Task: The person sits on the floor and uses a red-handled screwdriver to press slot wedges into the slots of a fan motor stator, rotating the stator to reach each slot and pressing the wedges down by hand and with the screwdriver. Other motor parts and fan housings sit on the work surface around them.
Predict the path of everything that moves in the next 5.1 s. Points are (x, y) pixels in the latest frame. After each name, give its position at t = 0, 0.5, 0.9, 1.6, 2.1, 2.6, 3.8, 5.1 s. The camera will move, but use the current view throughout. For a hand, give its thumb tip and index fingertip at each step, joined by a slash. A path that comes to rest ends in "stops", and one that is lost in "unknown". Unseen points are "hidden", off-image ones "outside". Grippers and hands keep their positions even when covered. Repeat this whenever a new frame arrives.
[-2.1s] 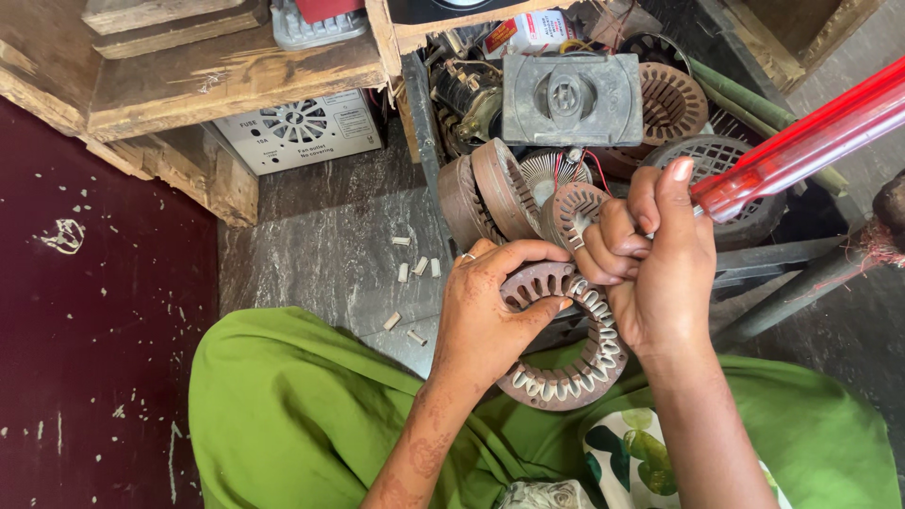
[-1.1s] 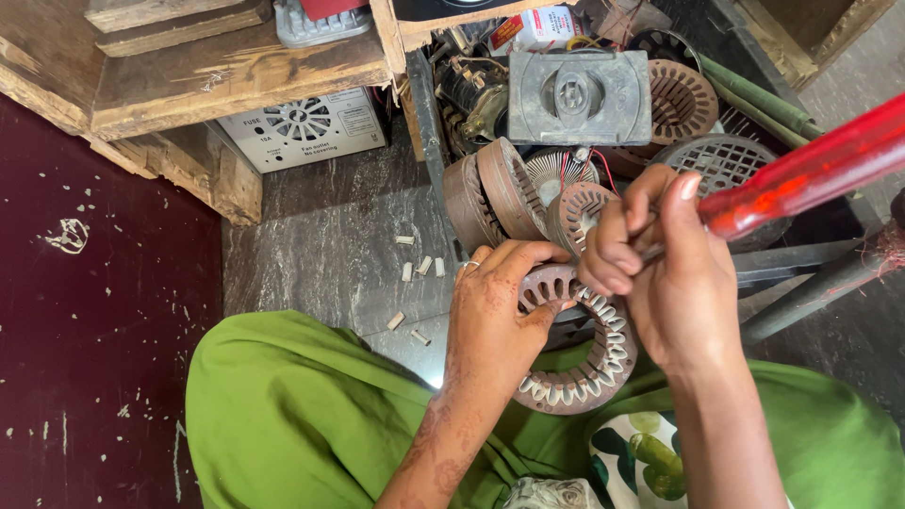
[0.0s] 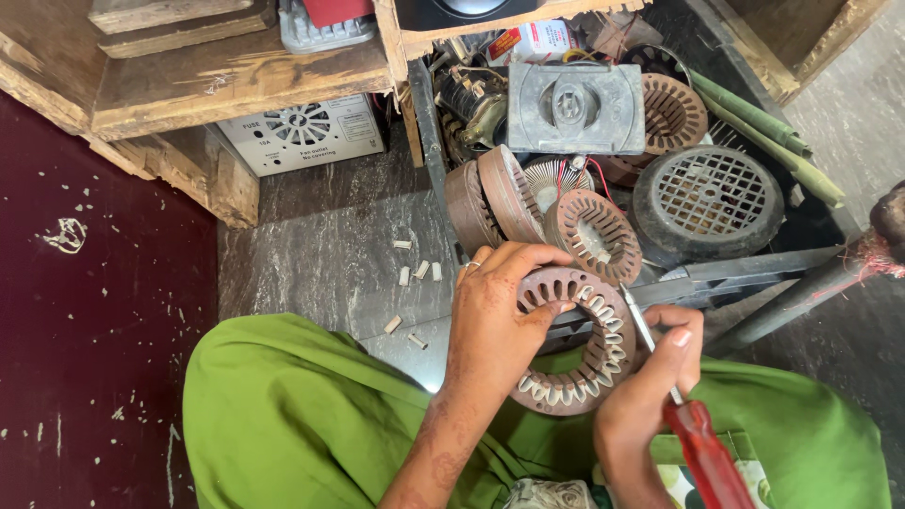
slotted ring stator with white inserts: (566, 339) (536, 292) (548, 296) (544, 300) (545, 302) (551, 306) (548, 316) (553, 323)
red-handled screwdriver: (692, 424) (688, 296) (692, 275) (683, 262) (674, 255) (682, 267) (681, 266) (681, 274)
small white slot wedge: (581, 294) (517, 241) (535, 245) (536, 256) (533, 257) (538, 260) (541, 264) (525, 274)
left hand: (567, 307)/(563, 260) (519, 255)/(499, 219) (533, 260)/(515, 221) (529, 270)/(516, 232) (521, 270)/(514, 237) (522, 278)/(517, 235) (529, 262)/(537, 245) (502, 248)/(526, 247)
right hand: (683, 334)/(640, 330) (611, 207)/(600, 226) (611, 209)/(600, 236) (594, 210)/(587, 231) (586, 218)/(577, 219) (592, 219)/(585, 239) (589, 218)/(569, 219) (595, 216)/(583, 231)

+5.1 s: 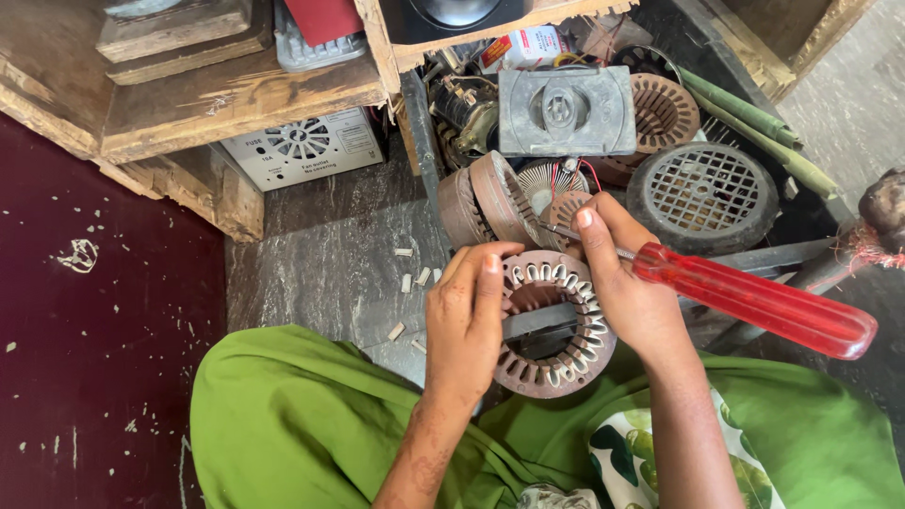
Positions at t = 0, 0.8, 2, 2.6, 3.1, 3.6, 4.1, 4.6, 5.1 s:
red-handled screwdriver: (673, 270) (668, 271) (696, 272) (692, 278) (694, 283) (693, 284) (692, 282) (694, 283) (698, 290)
small white slot wedge: (518, 276) (531, 274) (537, 280) (525, 280) (524, 280) (525, 281) (526, 283) stops
left hand: (493, 251)/(518, 249) (518, 271)/(497, 250) (528, 280)/(496, 257) (509, 292)/(493, 249) (508, 291)/(492, 251) (506, 288)/(488, 259) (505, 284)/(485, 266) (506, 283)/(489, 267) (508, 284)/(493, 262)
right hand: (585, 216)/(575, 231) (582, 216)/(572, 229) (588, 236)/(606, 259) (582, 227)/(601, 274) (578, 235)/(615, 278) (571, 232)/(608, 275) (571, 238)/(611, 275) (574, 239)/(614, 275) (576, 246)/(614, 279)

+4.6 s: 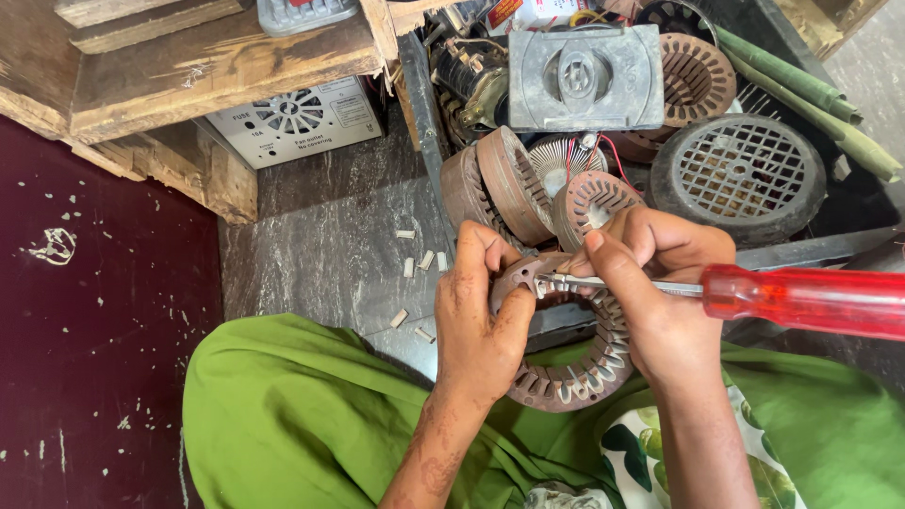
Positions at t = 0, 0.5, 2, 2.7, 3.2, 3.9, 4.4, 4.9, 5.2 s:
red-handled screwdriver: (737, 293) (741, 301) (679, 254) (759, 277) (741, 264) (720, 243) (707, 245) (739, 244) (735, 249)
small white slot wedge: (542, 287) (545, 292) (546, 291) (547, 297) (549, 296) (550, 302) stops
right hand: (596, 236)/(642, 280) (598, 244)/(641, 284) (594, 258)/(601, 296) (697, 259)/(604, 278) (661, 247)/(610, 298) (638, 206)/(608, 282) (625, 211)/(602, 285) (659, 223)/(620, 288) (650, 217)/(621, 292)

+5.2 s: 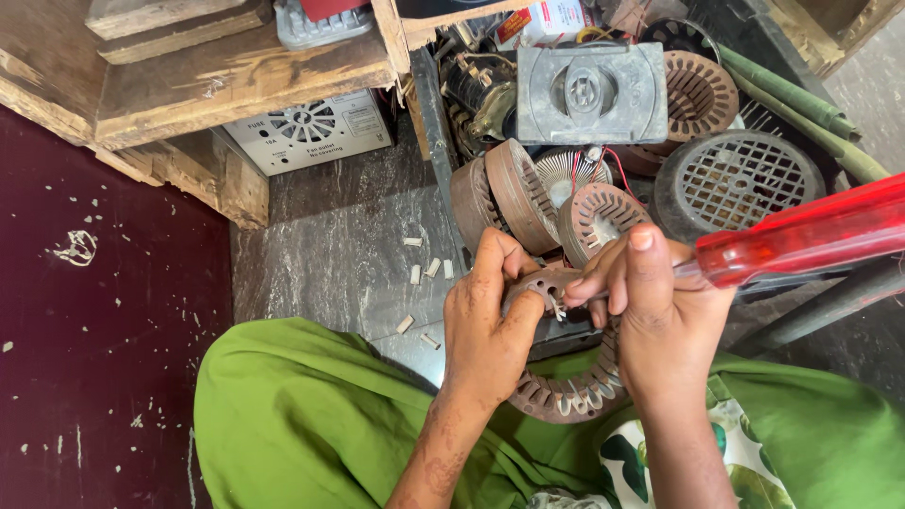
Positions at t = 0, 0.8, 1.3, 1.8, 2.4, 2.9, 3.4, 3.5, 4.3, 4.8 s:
red-handled screwdriver: (734, 257) (745, 271) (704, 293) (710, 298) (711, 311) (727, 300) (726, 295) (724, 292) (715, 274) (717, 276)
left hand: (530, 287)/(513, 273) (536, 290)/(519, 263) (536, 290)/(530, 262) (535, 290)/(539, 258) (533, 289)/(522, 264) (537, 295)/(527, 271) (550, 339)/(530, 264) (547, 327)/(529, 260) (545, 317)/(528, 267) (549, 316)/(536, 262)
right hand: (652, 226)/(624, 298) (683, 247)/(639, 316) (613, 263)/(600, 316) (623, 262)/(607, 320) (622, 267)/(603, 321) (645, 258)/(615, 314) (646, 255)/(617, 314) (644, 255)/(615, 315) (636, 244)/(610, 310) (634, 243)/(610, 310)

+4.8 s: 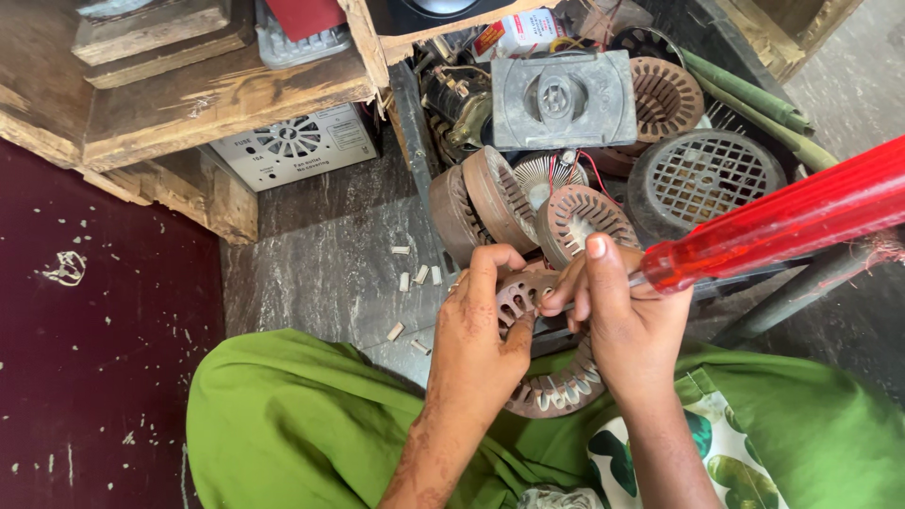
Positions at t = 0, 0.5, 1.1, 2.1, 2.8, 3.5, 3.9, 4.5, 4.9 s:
red-handled screwdriver: (679, 264) (677, 259) (680, 261) (684, 262) (683, 263) (788, 285) (729, 268) (719, 254) (716, 256)
small white slot wedge: hidden hidden hidden (469, 276) (434, 312) (404, 344) stops
left hand: (528, 312)/(512, 260) (527, 311)/(509, 261) (530, 312)/(517, 262) (465, 275)/(444, 235) (426, 298)/(403, 266) (522, 310)/(533, 264) (527, 310)/(535, 268) (525, 309)/(536, 254) (522, 315)/(539, 266)
right hand: (601, 237)/(583, 303) (601, 235)/(582, 301) (602, 235)/(583, 301) (608, 238)/(592, 303) (608, 236)/(592, 305) (753, 241)/(679, 297) (661, 236)/(613, 283) (645, 222)/(612, 286) (643, 220)/(613, 294)

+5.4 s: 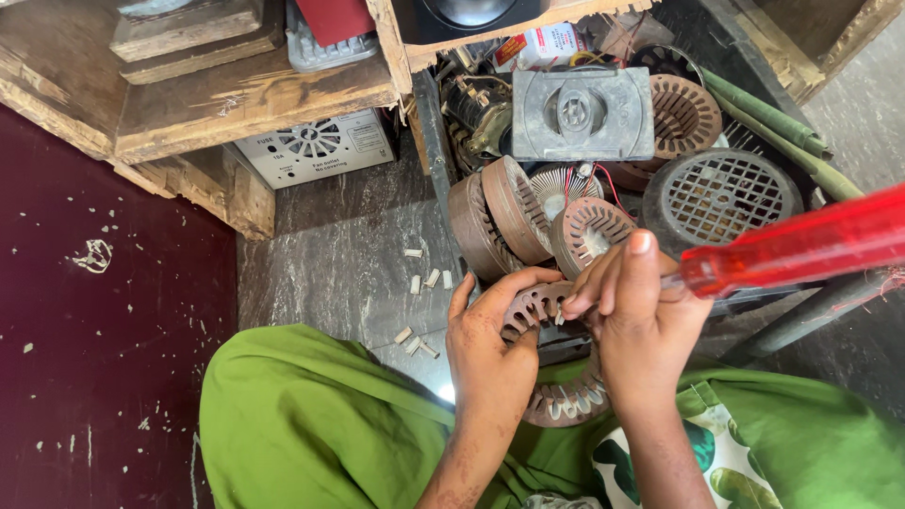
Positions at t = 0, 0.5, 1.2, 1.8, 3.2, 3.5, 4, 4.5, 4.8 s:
red-handled screwdriver: (718, 269) (728, 276) (734, 291) (674, 300) (726, 283) (719, 283) (705, 276) (751, 260) (741, 267)
left hand: (532, 325)/(551, 278) (531, 325)/(548, 275) (533, 326)/(551, 278) (530, 330)/(555, 277) (533, 330)/(555, 277) (533, 331)/(555, 279) (564, 336)/(554, 284) (570, 332)/(556, 285) (571, 334)/(556, 285)
right hand: (647, 236)/(614, 303) (678, 247)/(617, 291) (678, 257)/(624, 308) (621, 272)/(605, 335) (672, 250)/(631, 316) (663, 250)/(626, 315) (643, 249)/(609, 301) (713, 254)/(641, 312) (686, 266)/(628, 310)

